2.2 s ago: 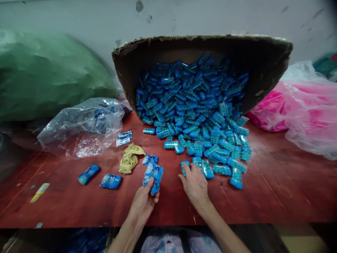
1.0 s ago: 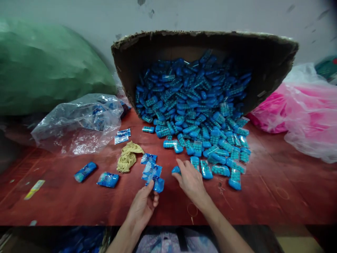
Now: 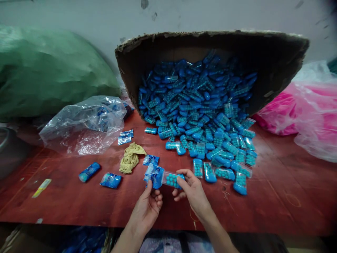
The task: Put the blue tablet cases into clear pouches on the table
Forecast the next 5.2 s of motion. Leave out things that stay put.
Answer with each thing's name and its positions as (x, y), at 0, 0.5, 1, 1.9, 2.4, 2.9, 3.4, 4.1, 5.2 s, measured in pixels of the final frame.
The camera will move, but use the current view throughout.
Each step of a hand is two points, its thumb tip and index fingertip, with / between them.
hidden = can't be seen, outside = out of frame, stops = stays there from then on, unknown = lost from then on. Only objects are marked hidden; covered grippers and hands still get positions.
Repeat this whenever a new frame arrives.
blue tablet case: (174, 180) (170, 186) (168, 189) (161, 193) (164, 188) (164, 188) (166, 194) (161, 186) (159, 191)
blue printed pouch: (155, 180) (154, 179) (150, 179) (150, 178) (153, 180) (153, 183) (159, 183) (156, 182) (156, 188)
left hand: (154, 182)/(154, 186) (150, 179)/(151, 184) (147, 178)/(149, 183) (155, 182)/(162, 178) (157, 180)/(162, 184) (161, 182)/(164, 184) (166, 190)/(172, 188) (162, 185)/(169, 183) (157, 184)/(162, 186)
right hand: (176, 177)/(177, 174) (172, 184)/(174, 182) (170, 185)/(172, 185) (164, 206)/(165, 172) (169, 191)/(165, 182) (169, 193)/(169, 178) (169, 206)/(165, 176) (168, 194)/(167, 181) (162, 200)/(161, 181)

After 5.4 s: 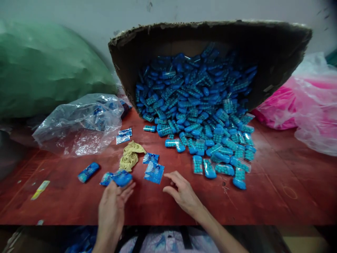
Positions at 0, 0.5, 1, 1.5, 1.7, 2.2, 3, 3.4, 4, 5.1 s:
blue printed pouch: (122, 179) (95, 198) stops
blue printed pouch: (154, 174) (153, 175) (152, 172) (152, 175) (153, 174) (153, 178) (149, 172) (152, 176) (157, 182) (147, 182)
blue printed pouch: (151, 159) (151, 159) (151, 159) (151, 159) (151, 159) (147, 159) (151, 148) stops
left hand: (118, 182)/(123, 180) (147, 179)/(147, 177) (153, 175)/(151, 176) (143, 177)/(144, 175) (149, 180)/(149, 173) (152, 180)/(153, 168) (140, 178)/(141, 165) (130, 163)/(125, 153) (152, 191)/(154, 178) (154, 183)/(154, 186)
right hand: (165, 188)/(162, 178) (159, 170)/(159, 168) (160, 171)/(157, 172) (159, 166)/(159, 162) (160, 166)/(161, 166) (152, 170)/(148, 162) (148, 178)/(143, 167) (137, 180)/(135, 163) (164, 180)/(161, 176) (157, 173)/(155, 174)

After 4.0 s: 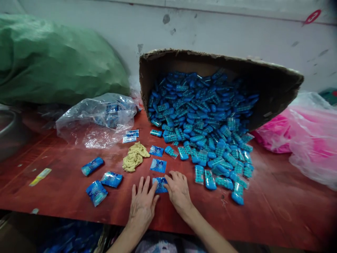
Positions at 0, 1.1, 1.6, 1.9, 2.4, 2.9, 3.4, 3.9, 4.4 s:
blue tablet case: (199, 174) (199, 174) (199, 174) (199, 174) (199, 174) (199, 174) (192, 170) (182, 182) (173, 188)
blue printed pouch: (160, 185) (152, 182) (148, 186) (149, 187) (151, 187) (165, 186) (159, 189) (158, 187) (152, 192)
left hand: (154, 194)/(157, 181) (158, 185)/(157, 188) (153, 188)/(150, 193) (154, 190)/(151, 195) (156, 188)/(153, 190) (166, 189)/(165, 190) (155, 191)/(156, 197) (154, 190)/(154, 197) (152, 192)/(153, 197)
right hand: (167, 183)/(164, 179) (162, 176)/(160, 176) (168, 174)/(165, 169) (162, 180)/(159, 175) (160, 186)/(159, 184) (172, 183)/(173, 194) (192, 175)/(193, 166) (184, 178)/(183, 171) (179, 185)/(177, 178)

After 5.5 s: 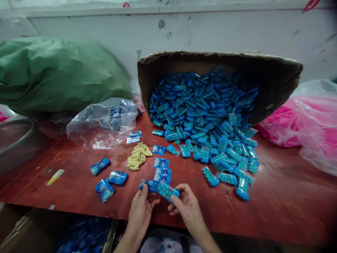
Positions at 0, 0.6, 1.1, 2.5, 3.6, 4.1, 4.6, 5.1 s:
blue printed pouch: (150, 186) (149, 185) (155, 185) (104, 190) stops
blue tablet case: (210, 176) (210, 176) (210, 176) (210, 176) (210, 176) (210, 176) (191, 174) (178, 182)
blue printed pouch: (162, 176) (162, 176) (162, 176) (161, 179) (162, 181) (164, 183) (163, 184) (161, 185)
left hand: (150, 185)/(150, 188) (148, 185)/(149, 186) (156, 187)/(159, 190) (139, 189)/(143, 186) (167, 185)/(165, 187) (168, 184)/(167, 188) (162, 185)/(162, 187) (161, 185)/(161, 189)
right hand: (171, 193)/(175, 192) (169, 195)/(174, 193) (165, 205)/(164, 198) (167, 181)/(167, 176) (168, 184)/(168, 187) (178, 180)/(178, 179) (192, 171)/(192, 163) (182, 185)/(182, 172)

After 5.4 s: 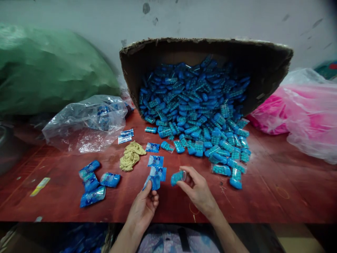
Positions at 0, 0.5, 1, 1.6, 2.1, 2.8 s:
blue tablet case: (179, 177) (173, 179) (167, 189) (164, 187) (162, 191) (161, 190)
left hand: (151, 183)/(152, 186) (150, 183)/(150, 188) (152, 183)/(152, 188) (152, 183)/(152, 188) (155, 183)/(157, 185) (159, 185)/(163, 185)
right hand: (178, 181)/(178, 167) (176, 185)/(172, 174) (169, 190)/(165, 183) (168, 190)/(162, 185) (164, 194)/(161, 189) (166, 196)/(161, 187)

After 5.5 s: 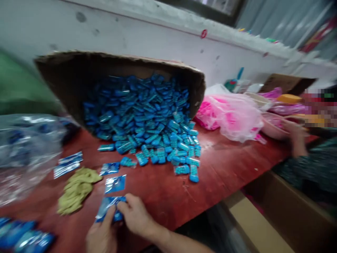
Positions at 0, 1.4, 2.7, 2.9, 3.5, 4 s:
blue tablet case: (142, 159) (142, 171) (130, 212) stops
right hand: (121, 205)/(119, 211) (146, 176)/(143, 173) (131, 207)/(129, 203) (132, 205)/(130, 201) (132, 206)/(128, 204) (131, 203)/(129, 202)

